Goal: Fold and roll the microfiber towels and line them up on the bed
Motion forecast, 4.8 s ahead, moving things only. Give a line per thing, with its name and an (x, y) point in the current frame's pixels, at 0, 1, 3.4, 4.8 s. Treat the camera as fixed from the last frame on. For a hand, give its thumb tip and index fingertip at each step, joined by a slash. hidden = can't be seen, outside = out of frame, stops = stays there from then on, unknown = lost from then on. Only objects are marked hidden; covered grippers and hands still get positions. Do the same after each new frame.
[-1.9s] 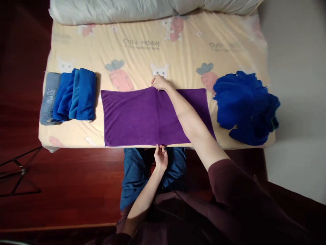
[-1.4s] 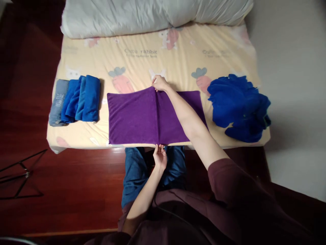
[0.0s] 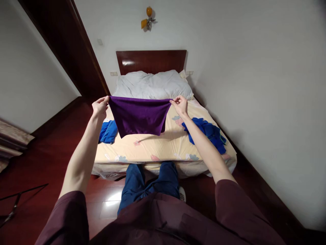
purple microfiber towel: (141, 116) (138, 120) (152, 139) (154, 147)
left hand: (111, 94)/(109, 98) (106, 100)/(102, 99) (136, 155)/(133, 150) (140, 133)/(140, 134)
right hand: (169, 100)/(175, 101) (166, 104)/(171, 102) (167, 150)/(173, 151) (166, 132)/(165, 131)

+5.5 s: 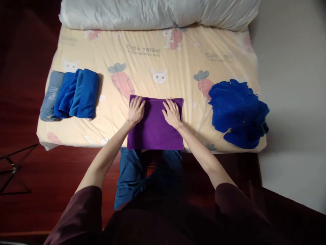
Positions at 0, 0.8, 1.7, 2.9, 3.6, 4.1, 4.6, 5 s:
left hand: (143, 108)/(144, 101) (132, 148)/(129, 137) (130, 148)/(137, 142) (130, 138)/(130, 139) (128, 138)/(128, 138) (128, 136)/(128, 136) (129, 136)/(129, 136) (138, 149)/(141, 140)
right hand: (165, 110)/(164, 102) (174, 145)/(174, 135) (180, 147)/(175, 141) (183, 139)/(185, 143) (179, 138)/(182, 142) (180, 137)/(179, 141) unknown

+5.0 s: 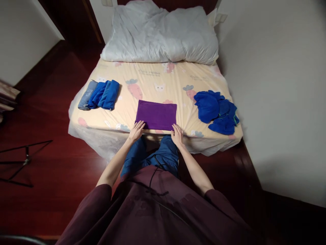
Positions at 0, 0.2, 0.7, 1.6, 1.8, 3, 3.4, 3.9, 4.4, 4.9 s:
left hand: (143, 130)/(146, 124) (142, 129)/(144, 123) (140, 124)/(143, 120) (135, 129)/(139, 125) (135, 126)/(137, 124) (134, 124)/(134, 126) (135, 124)/(135, 126) (134, 125)/(133, 124) (142, 128)/(144, 120) (138, 126)/(143, 123)
right hand: (173, 131)/(172, 125) (170, 131)/(170, 126) (170, 128)/(169, 123) (179, 133)/(175, 128) (179, 133)/(175, 128) (178, 128)/(177, 131) (178, 128)/(178, 131) (181, 130)/(181, 129) (172, 130)/(171, 124) (177, 130)/(173, 126)

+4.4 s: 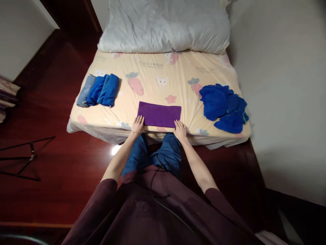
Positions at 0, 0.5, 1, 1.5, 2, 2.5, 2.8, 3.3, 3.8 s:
left hand: (143, 126)/(145, 117) (139, 124)/(144, 120) (138, 121)/(139, 119) (136, 120)/(137, 120) (138, 120)/(137, 114) (141, 124)/(144, 116) (141, 120)/(145, 116) (139, 123)/(141, 118) (139, 117)/(138, 118)
right hand: (175, 128)/(174, 121) (180, 128)/(176, 123) (178, 124)/(181, 127) (178, 123)/(181, 127) (180, 124)/(183, 120) (177, 127)/(175, 120) (179, 125)/(175, 119) (180, 127)/(178, 121) (180, 120)/(180, 122)

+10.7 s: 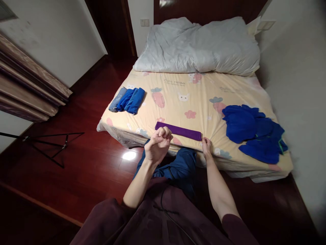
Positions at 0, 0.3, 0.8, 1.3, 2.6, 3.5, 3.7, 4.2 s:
left hand: (163, 139)/(158, 139) (165, 139)/(158, 140) (164, 139)/(160, 143) (166, 141)/(158, 142) (132, 162)/(129, 161) (161, 132)/(158, 124) (163, 133)/(160, 130) (166, 121)/(166, 123)
right hand: (204, 137)/(203, 137) (204, 137)/(203, 137) (204, 137)/(203, 137) (204, 136)/(203, 137) (202, 135)/(204, 135) (192, 134)/(193, 129) (192, 134)/(192, 128) (191, 138)/(190, 131)

